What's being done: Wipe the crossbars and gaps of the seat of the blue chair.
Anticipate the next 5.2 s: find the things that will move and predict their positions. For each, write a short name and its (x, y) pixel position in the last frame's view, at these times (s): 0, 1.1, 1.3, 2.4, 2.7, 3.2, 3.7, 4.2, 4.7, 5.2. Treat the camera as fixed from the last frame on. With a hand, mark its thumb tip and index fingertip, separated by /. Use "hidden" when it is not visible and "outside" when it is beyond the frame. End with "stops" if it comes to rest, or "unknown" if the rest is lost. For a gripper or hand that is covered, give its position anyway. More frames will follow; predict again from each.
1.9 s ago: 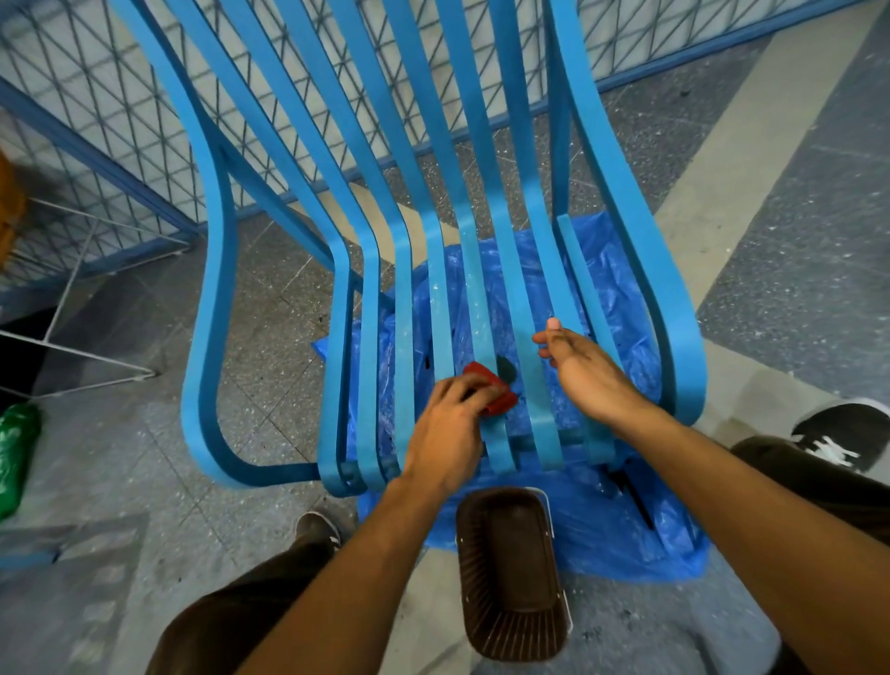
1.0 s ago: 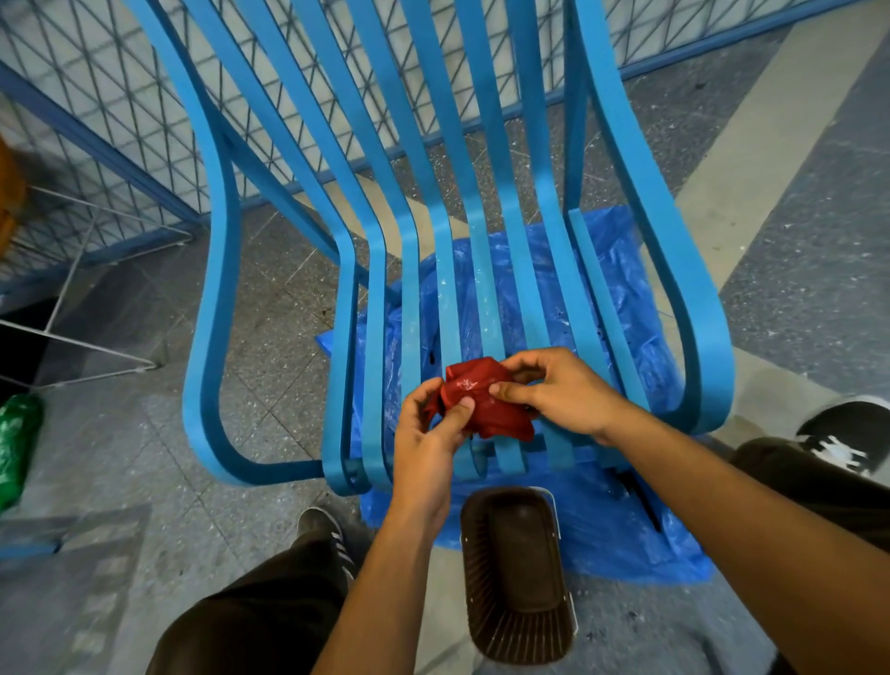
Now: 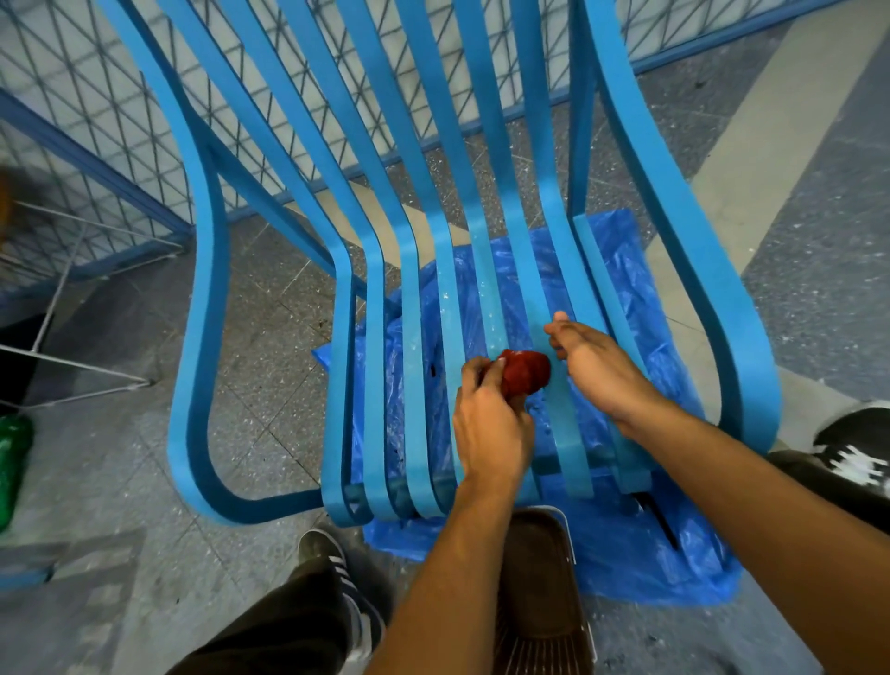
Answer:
red rag: (521, 373) (493, 307) (488, 337) (508, 379) (431, 336) (452, 210) (488, 244) (442, 224) (456, 261) (448, 339)
left hand: (517, 397)/(504, 354) (465, 322)/(488, 288) (449, 343)/(486, 320) (471, 388)/(511, 355) (427, 354)/(426, 323) (443, 225)/(446, 198) (464, 252)/(487, 232) (424, 236)/(438, 214) (431, 270)/(449, 248) (410, 339)/(448, 329)
right hand: (551, 306)/(540, 325) (570, 303)/(555, 310) (572, 302)/(554, 310) (540, 325)/(535, 324) (512, 357)/(520, 321) (490, 354)/(499, 289) (490, 354)/(498, 280) (489, 351)/(506, 268) stops

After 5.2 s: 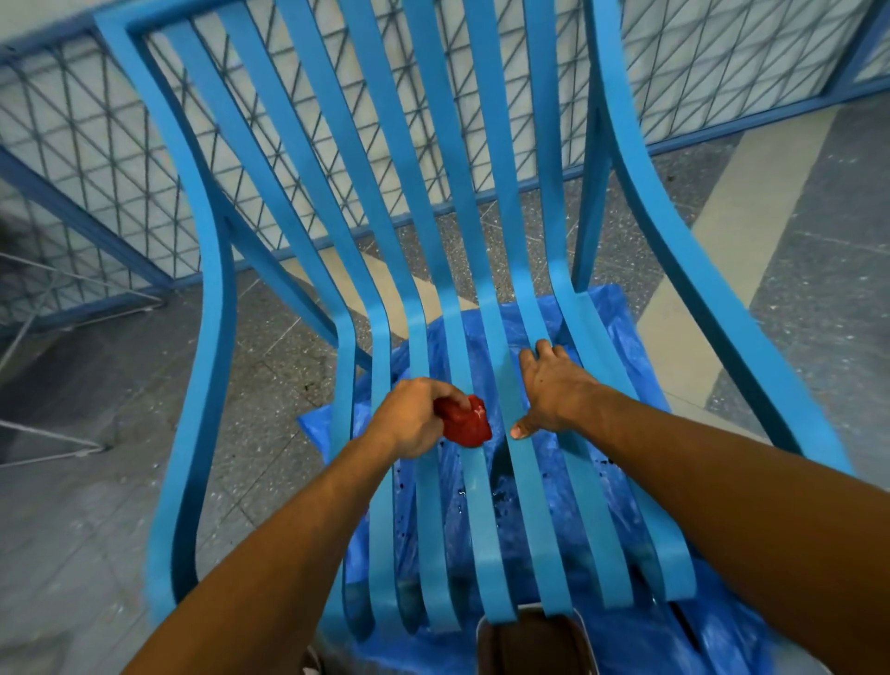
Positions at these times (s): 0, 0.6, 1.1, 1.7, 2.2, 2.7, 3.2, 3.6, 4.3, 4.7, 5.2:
red rag: (464, 420) (480, 390) (476, 489) (478, 510) (452, 529) (386, 498) (396, 480) (453, 561) (435, 535) (449, 579) (426, 469)
left hand: (423, 420)/(464, 409) (446, 398)/(477, 375) (430, 494)/(479, 475) (435, 527)/(477, 493) (425, 569)/(450, 512) (388, 513)/(370, 487) (396, 492)/(383, 465) (459, 604)/(469, 566) (434, 556)/(441, 515) (435, 598)/(451, 558) (417, 490)/(416, 447)
right hand: (510, 435)/(528, 352) (510, 437)/(528, 354) (512, 437)/(526, 349) (511, 437)/(524, 346) (511, 439)/(524, 347) (477, 457)/(472, 389) (481, 481)/(470, 401) (480, 482)/(471, 404) (480, 483)/(470, 404) (480, 483)/(470, 404) (483, 484)/(468, 378)

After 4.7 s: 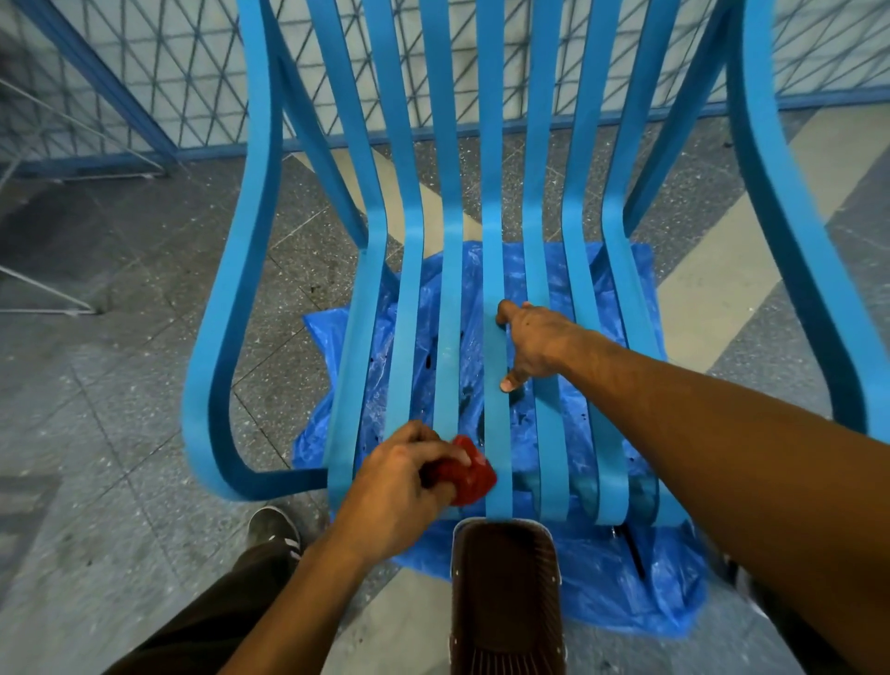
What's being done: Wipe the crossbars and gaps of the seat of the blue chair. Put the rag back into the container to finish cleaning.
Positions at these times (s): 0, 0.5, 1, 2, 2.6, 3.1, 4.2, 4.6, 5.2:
red rag: (464, 472) (451, 374) (438, 208) (456, 228) (458, 341) (453, 440) outside outside (497, 636)
left hand: (448, 486)/(469, 454) (439, 391)/(444, 351) (428, 220)/(428, 194) (437, 242)/(442, 226) (428, 355)/(468, 329) (417, 457)/(465, 422) outside outside (511, 637)/(491, 616)
right hand: (501, 396)/(501, 322) (504, 397)/(503, 297) (507, 394)/(503, 294) (507, 391)/(504, 292) (505, 392)/(503, 292) (504, 399)/(520, 334) outside outside (549, 626)/(564, 599)

